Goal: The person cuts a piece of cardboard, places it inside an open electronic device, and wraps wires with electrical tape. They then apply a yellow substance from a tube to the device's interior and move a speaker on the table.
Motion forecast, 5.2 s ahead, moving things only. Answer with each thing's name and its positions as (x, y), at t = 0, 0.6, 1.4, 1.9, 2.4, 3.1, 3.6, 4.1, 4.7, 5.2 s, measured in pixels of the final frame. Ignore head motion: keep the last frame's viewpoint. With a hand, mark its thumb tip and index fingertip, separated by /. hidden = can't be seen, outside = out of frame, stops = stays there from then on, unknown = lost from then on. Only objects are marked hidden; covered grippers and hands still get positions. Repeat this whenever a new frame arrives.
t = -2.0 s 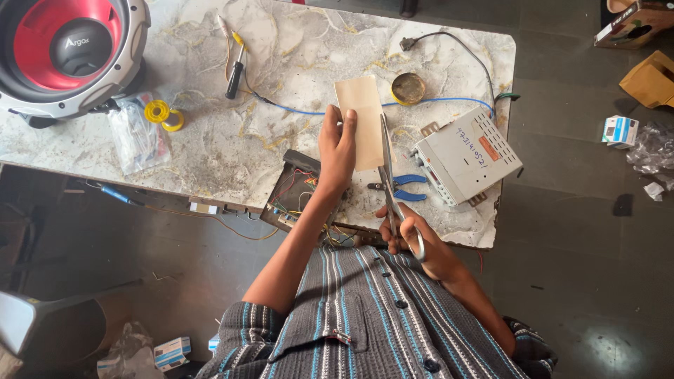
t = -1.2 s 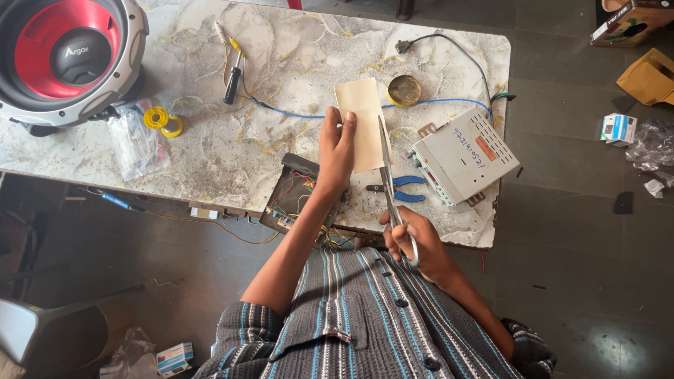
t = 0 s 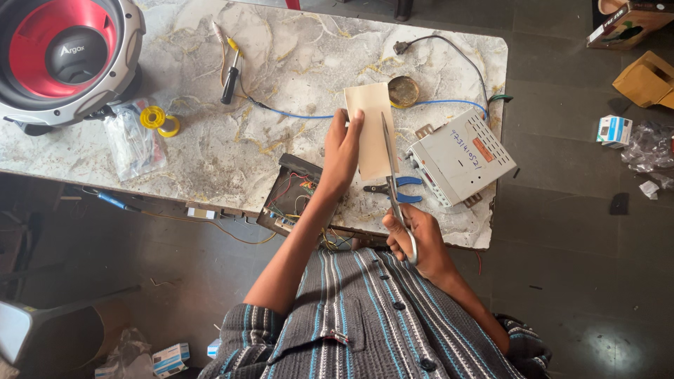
beige cardboard piece: (372, 131) (371, 132) (380, 152) (360, 163) (361, 168) (361, 166) (277, 165) (290, 183) (285, 211) (296, 206)
large metal scissors: (395, 196) (393, 194) (400, 202) (409, 179) (406, 190) (402, 192) (374, 148) (362, 138) stops
left hand: (358, 112)/(355, 129) (357, 110)/(360, 109) (367, 130)/(371, 136) (365, 144)/(361, 140) (372, 165)/(374, 167) (372, 163)/(374, 169) (273, 154)/(277, 140) (281, 181)/(278, 174) (280, 182)/(286, 186) (317, 167)/(298, 165)
right hand: (386, 217)/(387, 229) (393, 212)/(387, 225) (386, 207)/(388, 218) (414, 196)/(402, 210) (423, 207)/(407, 218) (403, 210)/(406, 221) (390, 183)/(392, 165) (305, 195)/(309, 186) (292, 214)/(297, 207) (304, 208)/(309, 201)

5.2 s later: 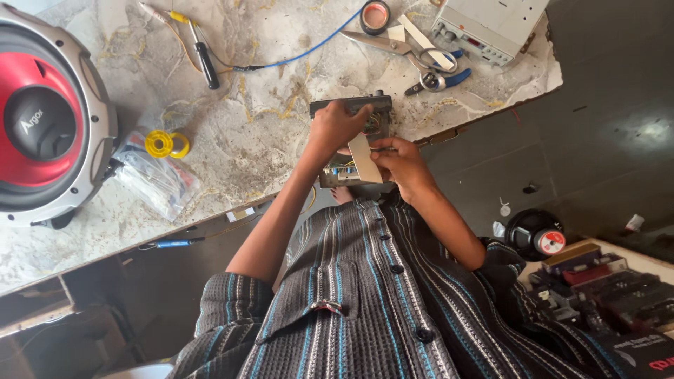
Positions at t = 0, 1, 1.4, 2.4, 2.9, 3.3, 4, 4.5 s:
beige cardboard piece: (363, 158) (367, 163) (368, 160) (346, 131) (344, 133) (345, 135) (343, 135) (340, 127)
left hand: (368, 107)/(344, 117) (347, 138)/(346, 138) (341, 138)/(342, 137) (335, 148)/(335, 139) (333, 153)/(334, 140) (338, 153)/(337, 142) (346, 138)/(340, 145) (343, 138)/(341, 138)
right hand: (374, 155)/(372, 147) (373, 151)/(374, 144) (391, 164)/(374, 145) (354, 128)/(352, 116) (352, 131)/(353, 120) (353, 132)/(354, 119) (371, 104)/(357, 96) (362, 141)/(346, 124)

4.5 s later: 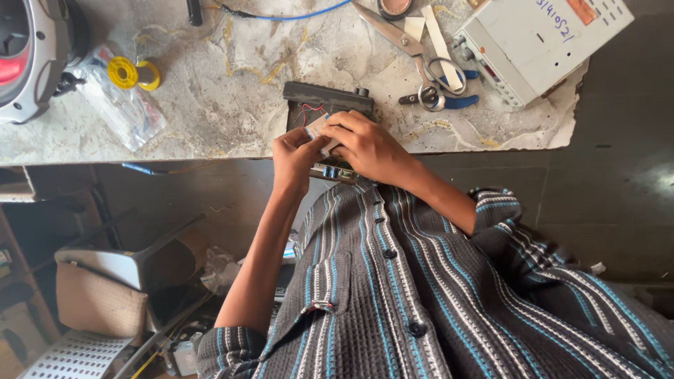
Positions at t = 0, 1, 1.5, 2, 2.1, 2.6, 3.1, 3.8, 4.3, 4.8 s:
beige cardboard piece: (321, 130) (310, 137) (309, 138) (310, 141) (308, 140) (308, 142) (314, 141) (325, 140) (331, 133) (323, 124)
black electrical tape roll: (395, 5) (395, 5) (395, 5) (395, 5) (395, 5) (395, 5) (395, 5) (392, 4) (389, 3) (405, 35)
left hand: (325, 138)/(323, 137) (317, 140)/(305, 139) (318, 146)/(307, 144) (316, 145)/(307, 142) (314, 142)/(301, 139) (314, 144)/(304, 142) (319, 139)/(306, 142) (322, 140)/(319, 147) (329, 136)/(316, 146) (322, 127)/(312, 133)
right hand: (337, 153)/(324, 133) (325, 156)/(306, 132) (325, 155)/(306, 131) (324, 152)/(308, 134) (326, 154)/(308, 134) (325, 152)/(306, 137) (332, 154)/(313, 134) (371, 43)/(371, 29) (375, 28)/(390, 2) (396, 79)/(401, 7)

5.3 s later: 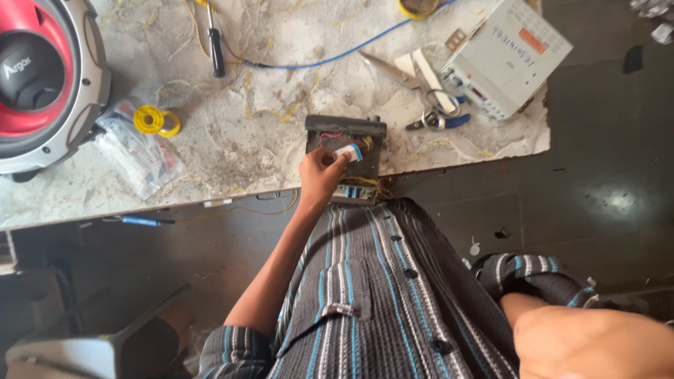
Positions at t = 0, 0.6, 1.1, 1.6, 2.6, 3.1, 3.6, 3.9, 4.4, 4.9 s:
beige cardboard piece: (349, 154) (339, 168) (353, 144) (356, 148) (357, 148) (363, 146) (352, 153) (351, 155) (352, 160) (351, 170)
black electrical tape roll: hidden hidden outside outside (368, 178) (361, 179) (355, 181) (359, 181) stops
left hand: (346, 153)/(338, 161) (338, 170)/(329, 180) (353, 142)/(344, 153) (351, 143)/(347, 151) (359, 138)/(352, 145) (364, 134)/(357, 143) (342, 167)/(344, 152) (346, 164)/(340, 150) (345, 168)/(338, 151) (346, 178)/(353, 164)
right hand: outside/(611, 354) outside outside outside (352, 179)/(364, 179) (352, 174)/(362, 170) (351, 174)/(358, 170) (352, 174)/(358, 170) (356, 175)/(360, 168) (354, 180)/(357, 171)

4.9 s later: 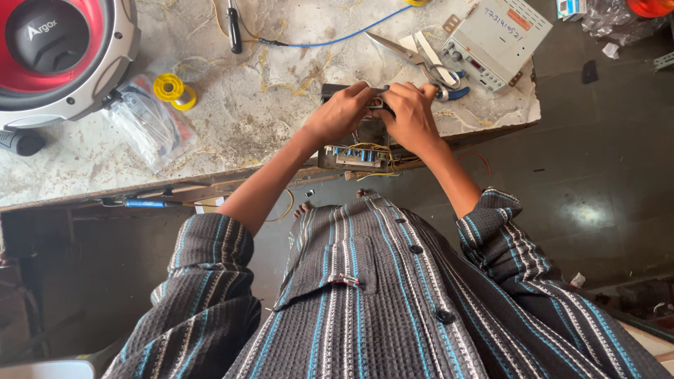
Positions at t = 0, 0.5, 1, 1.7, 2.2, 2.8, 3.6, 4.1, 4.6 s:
beige cardboard piece: (374, 102) (377, 105) (377, 104) (386, 108) hidden hidden hidden hidden (371, 130)
black electrical tape roll: (388, 103) (391, 99) (387, 83) (376, 83) (370, 88) (363, 88) (380, 101) (385, 116) (378, 121)
left hand: (368, 112)/(376, 95) (360, 115)/(376, 91) (360, 121)/(373, 99) (366, 123)/(389, 99) (372, 124)/(384, 107) (375, 127)/(386, 112) (376, 128)/(380, 113) (375, 131)/(375, 115) (375, 127)/(368, 112)
right hand: (376, 113)/(379, 104) (382, 111)/(388, 86) (399, 96)/(391, 74) (391, 94)/(382, 62) (381, 86)/(379, 76) (376, 87)/(371, 80) (394, 110)/(387, 99) (339, 155)/(347, 132) (348, 151)/(361, 133)

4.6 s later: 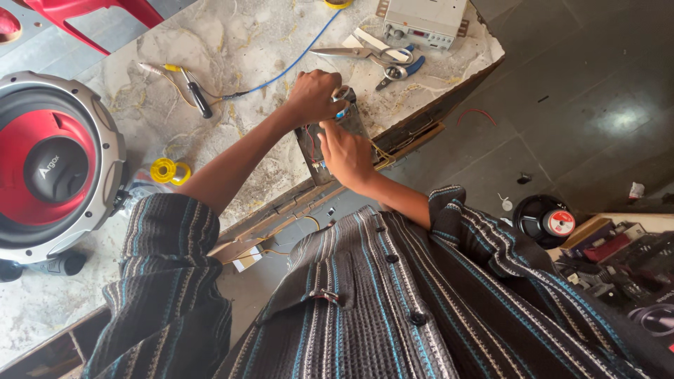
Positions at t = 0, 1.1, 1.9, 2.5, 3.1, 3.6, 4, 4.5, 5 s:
beige cardboard piece: (341, 108) (334, 97) (333, 99) (331, 101) (333, 104) (334, 105) (330, 109) (327, 104) (328, 103)
black electrical tape roll: (344, 98) (343, 123) (347, 113) (348, 106) (347, 90) (338, 80) (323, 83) (309, 92) (314, 93)
left hand: (343, 105)/(332, 93) (335, 104)/(329, 92) (337, 108)/(325, 99) (336, 111)/(328, 100) (341, 115)/(336, 92) (337, 117)/(332, 99) (335, 119)/(328, 99) (332, 114)/(324, 98) (342, 113)/(318, 92)
right hand: (318, 135)/(320, 114) (323, 138)/(343, 124) (348, 122)/(349, 114) (344, 111)/(351, 106) (355, 106)/(346, 97) (350, 94)/(325, 75) (342, 95)/(324, 60) (340, 106)/(331, 85) (339, 110)/(325, 92)

